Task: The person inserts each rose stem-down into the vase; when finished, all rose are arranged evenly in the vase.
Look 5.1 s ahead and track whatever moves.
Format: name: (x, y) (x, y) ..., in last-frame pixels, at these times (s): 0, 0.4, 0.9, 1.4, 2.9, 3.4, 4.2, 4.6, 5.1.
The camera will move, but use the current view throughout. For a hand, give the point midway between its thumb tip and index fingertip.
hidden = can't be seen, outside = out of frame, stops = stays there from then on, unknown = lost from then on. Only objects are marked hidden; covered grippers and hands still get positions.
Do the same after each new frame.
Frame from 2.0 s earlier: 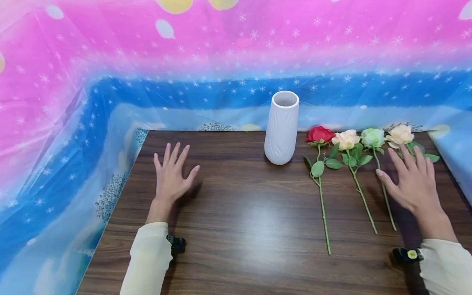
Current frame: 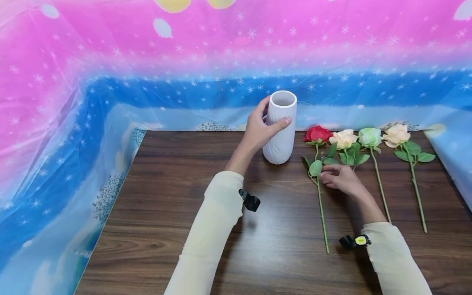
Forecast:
red rose: (317, 170) (317, 171) (317, 170) (320, 169) (326, 156) (328, 156) (333, 147) (338, 137) (345, 120)
right hand: (312, 171) (308, 180) (310, 180) (310, 177) (313, 163) (315, 160) (319, 149) (323, 137) (331, 120)

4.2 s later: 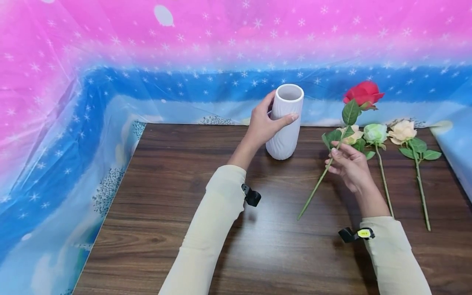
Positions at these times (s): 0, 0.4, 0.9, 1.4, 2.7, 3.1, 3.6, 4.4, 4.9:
red rose: (339, 143) (344, 133) (352, 116) (359, 103) (398, 55) (418, 43) (444, 25) (448, 18) (410, 32)
right hand: (323, 146) (329, 134) (337, 116) (344, 106) (376, 60) (397, 47) (423, 30) (426, 22) (389, 36)

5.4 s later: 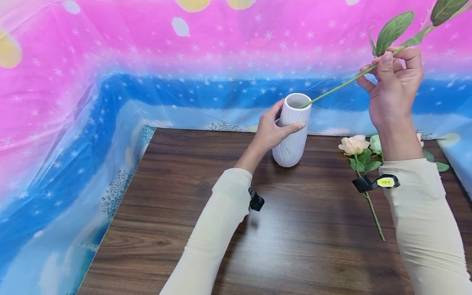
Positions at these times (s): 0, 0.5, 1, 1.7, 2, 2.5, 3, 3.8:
red rose: (394, 52) (367, 51) (342, 66) (322, 78) (316, 88) (311, 88) (309, 89) (306, 88)
right hand: (374, 58) (347, 55) (324, 71) (307, 84) (311, 75) (301, 85) (302, 86) (309, 91)

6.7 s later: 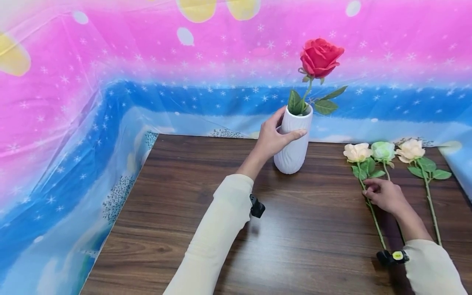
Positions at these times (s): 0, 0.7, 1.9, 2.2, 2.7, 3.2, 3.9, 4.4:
peach rose: (364, 185) (366, 186) (363, 179) (363, 177) (364, 167) (364, 161) (361, 157) (359, 151)
right hand: (353, 185) (354, 187) (351, 180) (350, 177) (351, 170) (352, 162) (349, 160) (348, 153)

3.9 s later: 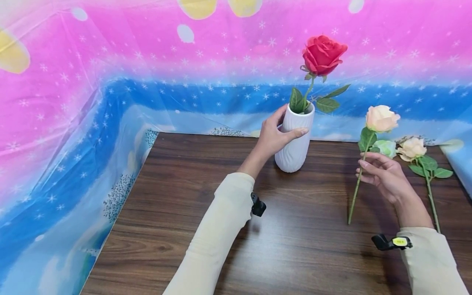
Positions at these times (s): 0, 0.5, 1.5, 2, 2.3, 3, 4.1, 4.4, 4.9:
peach rose: (365, 156) (363, 150) (357, 133) (352, 124) (354, 114) (380, 72) (369, 50) (354, 62) (331, 77)
right hand: (350, 158) (350, 151) (343, 132) (341, 125) (342, 115) (364, 77) (353, 57) (337, 70) (316, 86)

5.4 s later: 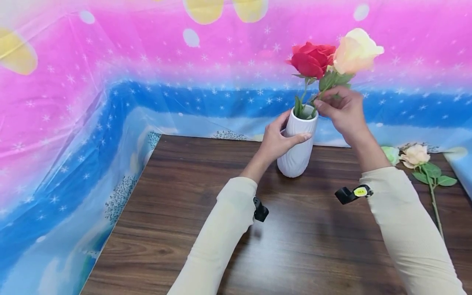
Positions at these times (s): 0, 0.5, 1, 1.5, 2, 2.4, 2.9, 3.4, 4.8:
peach rose: (322, 94) (322, 98) (320, 100) (318, 104) stops
right hand: (306, 104) (312, 100) (323, 87) (312, 89) (314, 95) (323, 105) (343, 128) (373, 151) (380, 175)

